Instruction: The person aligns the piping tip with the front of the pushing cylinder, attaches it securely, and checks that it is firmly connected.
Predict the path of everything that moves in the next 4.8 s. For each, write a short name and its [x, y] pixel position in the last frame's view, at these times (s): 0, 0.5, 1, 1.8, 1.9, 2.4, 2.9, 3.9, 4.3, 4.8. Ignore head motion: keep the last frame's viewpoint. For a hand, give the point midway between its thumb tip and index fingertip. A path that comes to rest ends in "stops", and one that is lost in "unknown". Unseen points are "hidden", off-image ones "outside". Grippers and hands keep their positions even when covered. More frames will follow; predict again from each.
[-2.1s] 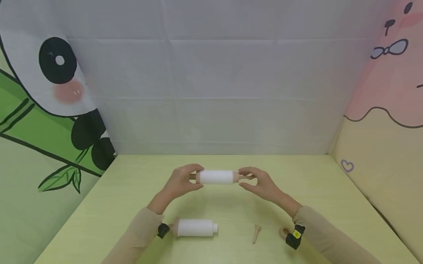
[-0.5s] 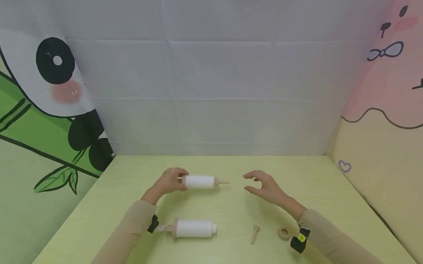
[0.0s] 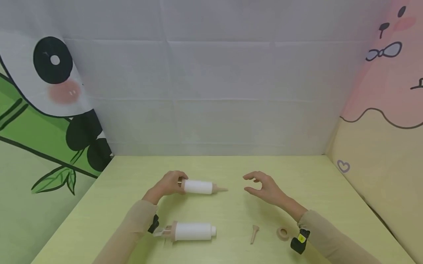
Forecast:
left hand: [181, 185] [179, 187] [178, 187] [177, 180] [179, 179] [198, 180] [216, 186] [239, 210] [246, 219] [249, 225]
right hand: [239, 183] [238, 183] [238, 184] [241, 185] [243, 186] [249, 187] [256, 189] [260, 199] [261, 205] [263, 209]

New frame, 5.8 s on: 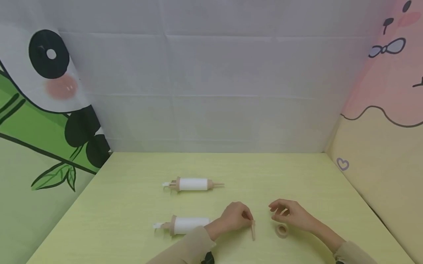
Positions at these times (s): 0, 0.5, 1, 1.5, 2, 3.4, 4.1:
long beige piping tip: [253, 230] [248, 220] [245, 215] [243, 208] [239, 200] [238, 184] [242, 184]
beige coupler ring: [282, 231] [282, 231] [281, 229] [273, 221] [259, 209] [240, 187] [238, 183]
left hand: [246, 221] [240, 210] [237, 206] [235, 201] [230, 194] [226, 178] [229, 182]
right hand: [264, 211] [269, 223] [271, 229] [263, 220] [250, 208] [232, 188] [231, 183]

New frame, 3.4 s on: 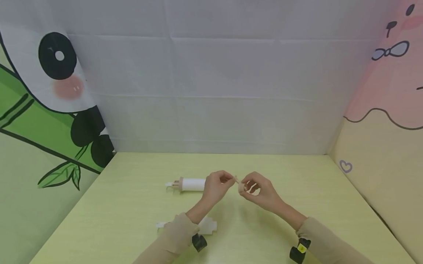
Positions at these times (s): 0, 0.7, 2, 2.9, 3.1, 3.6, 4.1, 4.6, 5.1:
white pushing cylinder with plunger: [202, 227] [202, 227] [202, 227] [202, 227] [202, 227] [202, 227] [193, 226] [194, 225] [196, 216]
long beige piping tip: [241, 185] [245, 184] [249, 184] [250, 184] [250, 184] [249, 185] [249, 187] stops
left hand: [229, 178] [232, 182] [232, 185] [211, 189] [204, 198] [190, 212] [184, 223] [185, 224] [187, 215]

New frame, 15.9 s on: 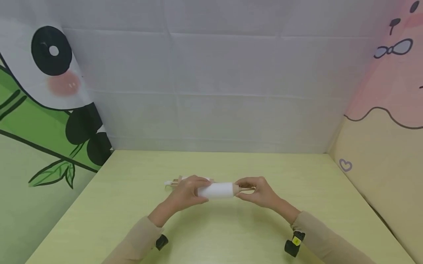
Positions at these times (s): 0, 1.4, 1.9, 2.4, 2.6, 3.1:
white pushing cylinder with plunger: [214, 191] [203, 196] [195, 203] [193, 206] stops
long beige piping tip: [246, 189] [236, 196] [227, 202] [222, 206] stops
beige coupler ring: [236, 189] [226, 195] [217, 202] [214, 206] stops
left hand: [203, 191] [192, 198] [184, 204] [181, 206] stops
right hand: [230, 190] [235, 196] stops

